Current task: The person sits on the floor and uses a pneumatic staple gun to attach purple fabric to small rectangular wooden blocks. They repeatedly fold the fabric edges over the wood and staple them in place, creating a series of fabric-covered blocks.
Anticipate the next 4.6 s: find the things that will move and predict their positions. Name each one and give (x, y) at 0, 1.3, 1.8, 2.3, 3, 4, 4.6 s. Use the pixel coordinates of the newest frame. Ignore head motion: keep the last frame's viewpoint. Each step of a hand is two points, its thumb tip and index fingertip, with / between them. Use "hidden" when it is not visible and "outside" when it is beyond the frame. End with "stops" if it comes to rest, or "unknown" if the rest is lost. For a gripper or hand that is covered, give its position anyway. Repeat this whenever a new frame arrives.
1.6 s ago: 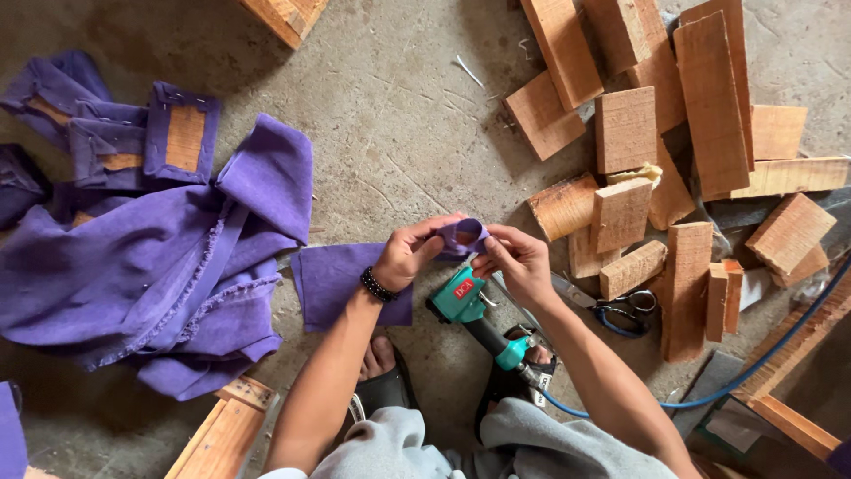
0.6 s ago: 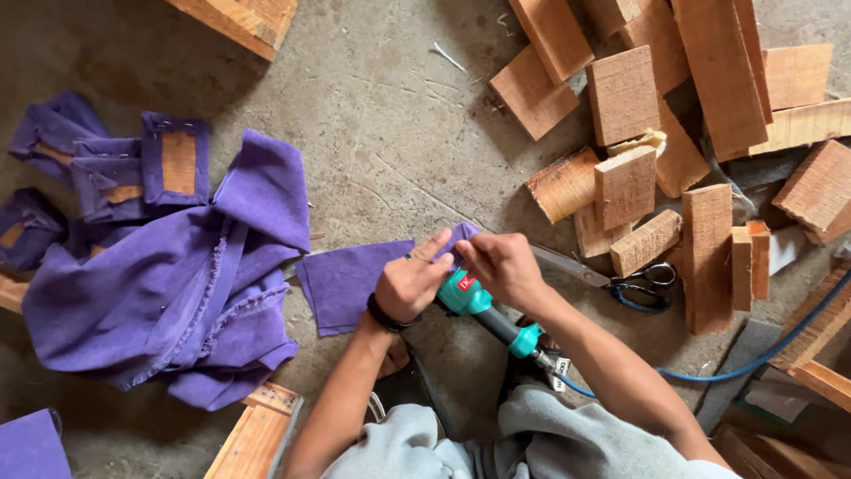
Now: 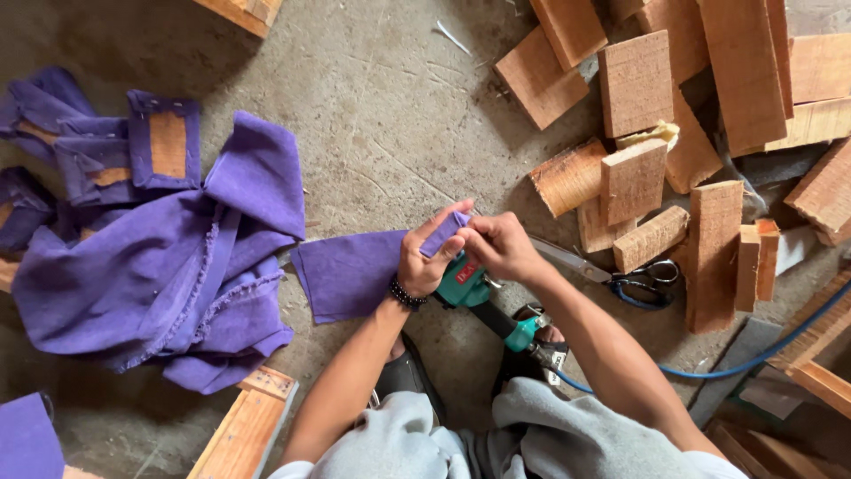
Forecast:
wooden block wrapped in purple fabric: (445, 236) (442, 231) (443, 231) (447, 233) (450, 234) (466, 227) (415, 194)
teal pneumatic staple gun: (481, 299) (531, 248) (529, 251) (520, 259) (514, 266) (513, 273) (497, 295)
left hand: (462, 238)/(461, 201) (452, 230)/(458, 195) (453, 232)/(460, 198) (453, 230)/(462, 197) (460, 239)/(465, 197) (471, 241)/(466, 202) (424, 233)/(416, 200)
right hand: (461, 230)/(471, 247) (528, 280)/(526, 273) (522, 278)/(520, 266) (512, 285)/(514, 275) (508, 298)/(513, 296) (504, 302)/(514, 300) (507, 332)/(500, 277)

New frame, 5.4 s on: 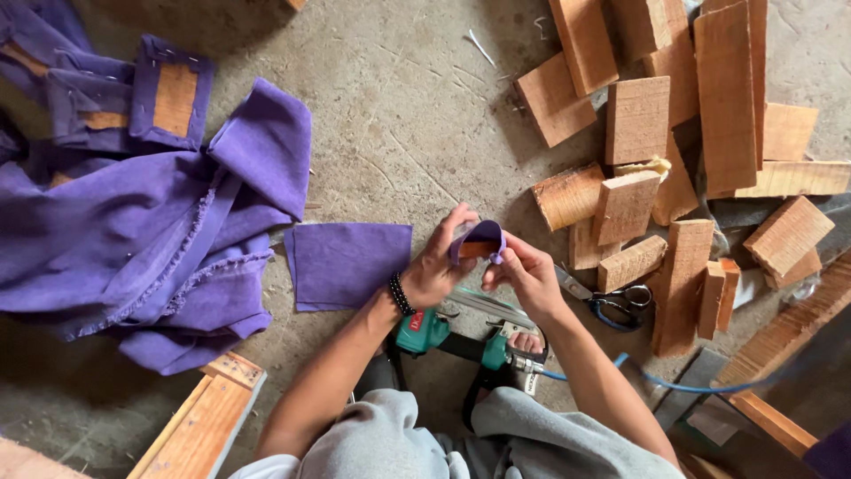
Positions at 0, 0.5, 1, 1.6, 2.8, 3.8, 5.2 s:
teal pneumatic staple gun: (449, 337) (449, 337) (449, 337) (449, 337) (449, 337) (456, 326) (545, 278)
left hand: (478, 267)/(466, 207) (443, 269)/(466, 219) (463, 260)/(485, 234) (457, 252)/(479, 238) (464, 259)/(500, 212) (480, 246)/(484, 209) (470, 239)/(460, 195)
right hand: (504, 253)/(487, 234) (507, 253)/(490, 236) (500, 252)/(485, 238) (522, 235)/(512, 236) (488, 253)/(487, 271) (469, 360)/(457, 327) (533, 314)/(536, 306)

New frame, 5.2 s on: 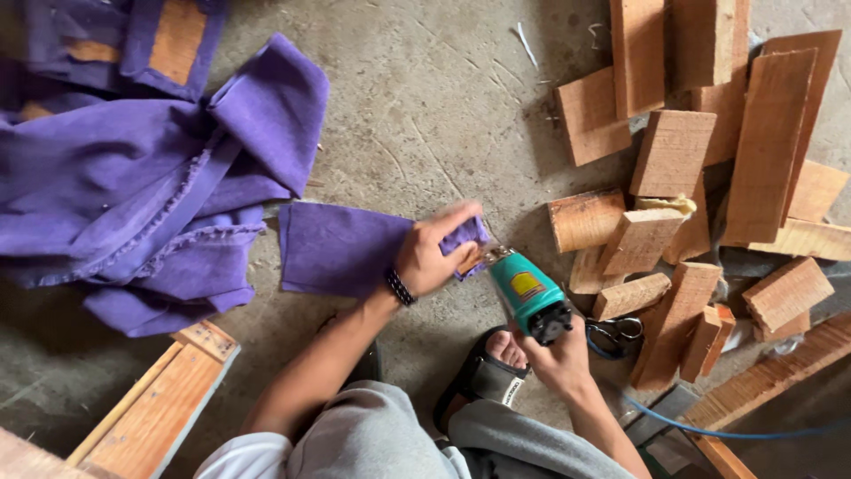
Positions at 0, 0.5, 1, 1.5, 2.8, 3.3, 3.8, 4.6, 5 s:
wooden block wrapped in purple fabric: (465, 247) (465, 236) (478, 224) (486, 216) (482, 222) (472, 223) (475, 216) stops
teal pneumatic staple gun: (531, 295) (507, 275) (507, 270) (519, 259) (540, 249) (489, 310) (523, 246) (512, 223) (522, 299)
left hand: (468, 243)/(471, 197) (433, 228)/(435, 213) (442, 220)/(442, 214) (446, 226)/(449, 207) (446, 227)/(450, 207) (470, 233)/(453, 194) (469, 227)/(463, 189) (479, 231)/(448, 172) (480, 233)/(451, 190)
right hand: (516, 329)/(520, 321) (502, 304)/(506, 313) (493, 301)/(503, 322) (510, 289)/(513, 296) (528, 284)/(539, 291) (495, 343)/(506, 295) (528, 272)/(529, 297) (518, 250)/(525, 278) (519, 335)/(542, 294)

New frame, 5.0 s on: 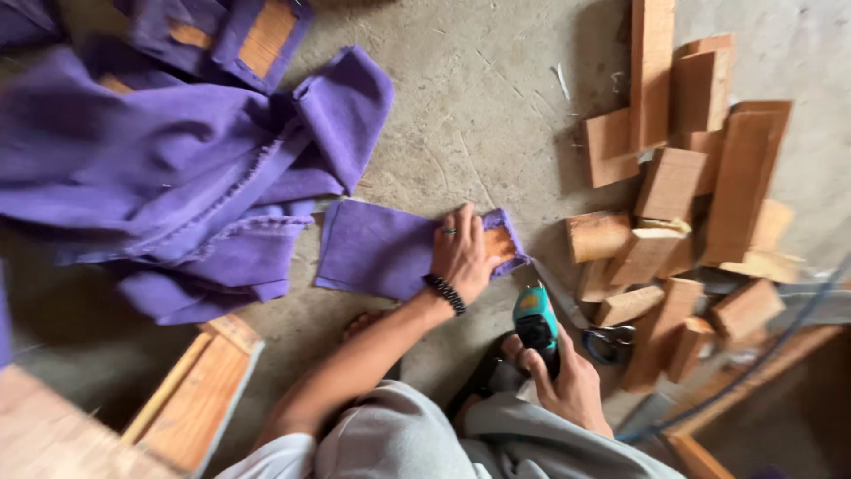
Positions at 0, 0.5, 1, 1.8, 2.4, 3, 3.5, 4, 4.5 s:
wooden block wrapped in purple fabric: (496, 243) (369, 168) (211, 31) stops
teal pneumatic staple gun: (536, 326) (470, 313) (464, 321) (487, 330) stops
rectangular purple fabric piece: (376, 250) (376, 250) (376, 250) (365, 222) (507, 197) (438, 201) (434, 187) (445, 188) (462, 191)
tan rectangular wooden block: (645, 255) (645, 255) (645, 255) (645, 255) (645, 255) (605, 261) (501, 221) (523, 199) (620, 257)
left hand: (499, 262)/(479, 220) (360, 176)/(347, 156) (298, 149)/(274, 114) (299, 220)/(295, 214) (379, 193)/(377, 192) (375, 253)/(387, 237) (387, 235)/(389, 231) (392, 233)/(390, 228) (402, 230)/(404, 225)
right hand: (532, 360)/(555, 323) (457, 348)/(466, 295) (450, 316)/(455, 306) (399, 226)/(400, 209) (501, 240)/(508, 227) (611, 286)/(602, 269) (483, 264)/(511, 206) (499, 243)/(542, 202) (680, 337)/(694, 338)

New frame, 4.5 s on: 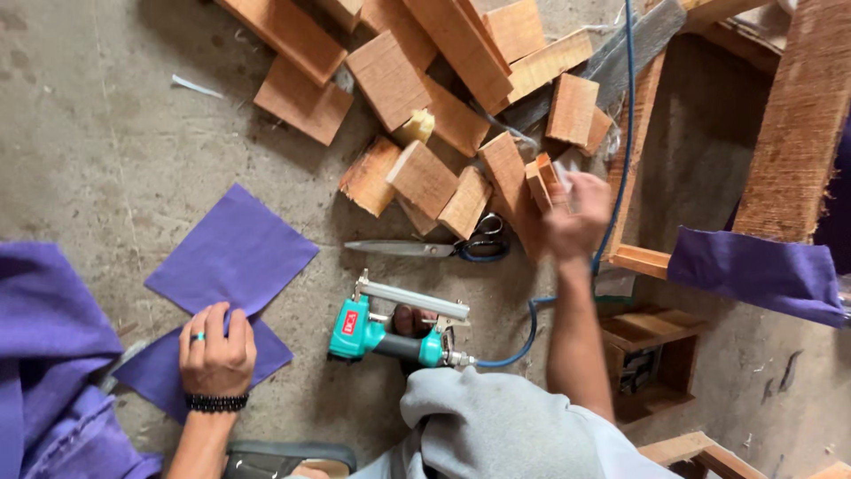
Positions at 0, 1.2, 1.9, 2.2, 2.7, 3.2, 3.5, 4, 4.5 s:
teal pneumatic staple gun: (386, 334) (386, 334) (386, 334) (386, 334) (392, 316) (363, 286) (334, 292) (328, 302) (333, 297)
rectangular purple fabric piece: (233, 254) (233, 254) (224, 258) (224, 258) (219, 265) (232, 265) (226, 265) (231, 262) (241, 257)
small orange-brown wooden block: (553, 181) (546, 143) (228, 262) (238, 260) (237, 272) (237, 272) (237, 272) (240, 266) (250, 269)
left hand: (237, 313)/(234, 309) (253, 307)/(248, 304) (254, 308)/(246, 297) (258, 304)/(251, 294) (254, 299)/(251, 305) (248, 290)/(246, 299) (244, 290)/(241, 296) (246, 287)/(211, 270) (235, 270)/(214, 261)
right hand: (555, 180)/(568, 171) (536, 169)/(554, 145) (295, 252)/(231, 213) (307, 251)/(242, 200) (423, 355)/(405, 307) (378, 299)/(395, 299) (348, 296)/(374, 299) (341, 312)/(349, 296) (351, 303)/(373, 317)

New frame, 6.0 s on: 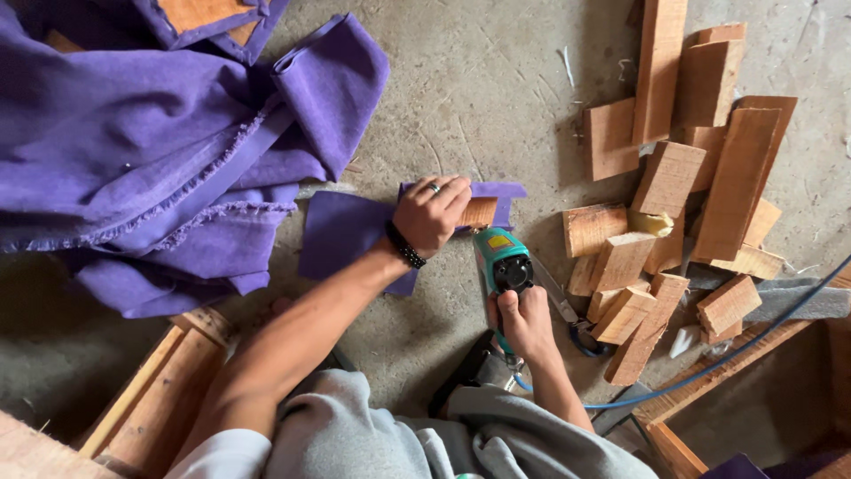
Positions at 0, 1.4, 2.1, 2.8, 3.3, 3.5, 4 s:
teal pneumatic staple gun: (503, 269) (519, 215) (514, 290) (456, 328) stops
rectangular purple fabric piece: (472, 204) (471, 193) (472, 201) (464, 233) (450, 243) (448, 243) (461, 238)
small orange-brown wooden block: (468, 212) (460, 198) (467, 206) (468, 233) (455, 246) (454, 246) (465, 241)
left hand: (460, 204)/(465, 190) (443, 238)/(441, 194) (458, 243)/(445, 196) (439, 233)/(456, 195) (434, 243)/(459, 232) (437, 242)/(462, 232) (459, 267)/(475, 228)
right hand: (509, 288)/(499, 317) (547, 218)/(507, 217) (500, 319)/(542, 282) (491, 241)/(473, 224) (476, 250)/(466, 238) (471, 249)/(464, 236) (468, 246)/(487, 242)

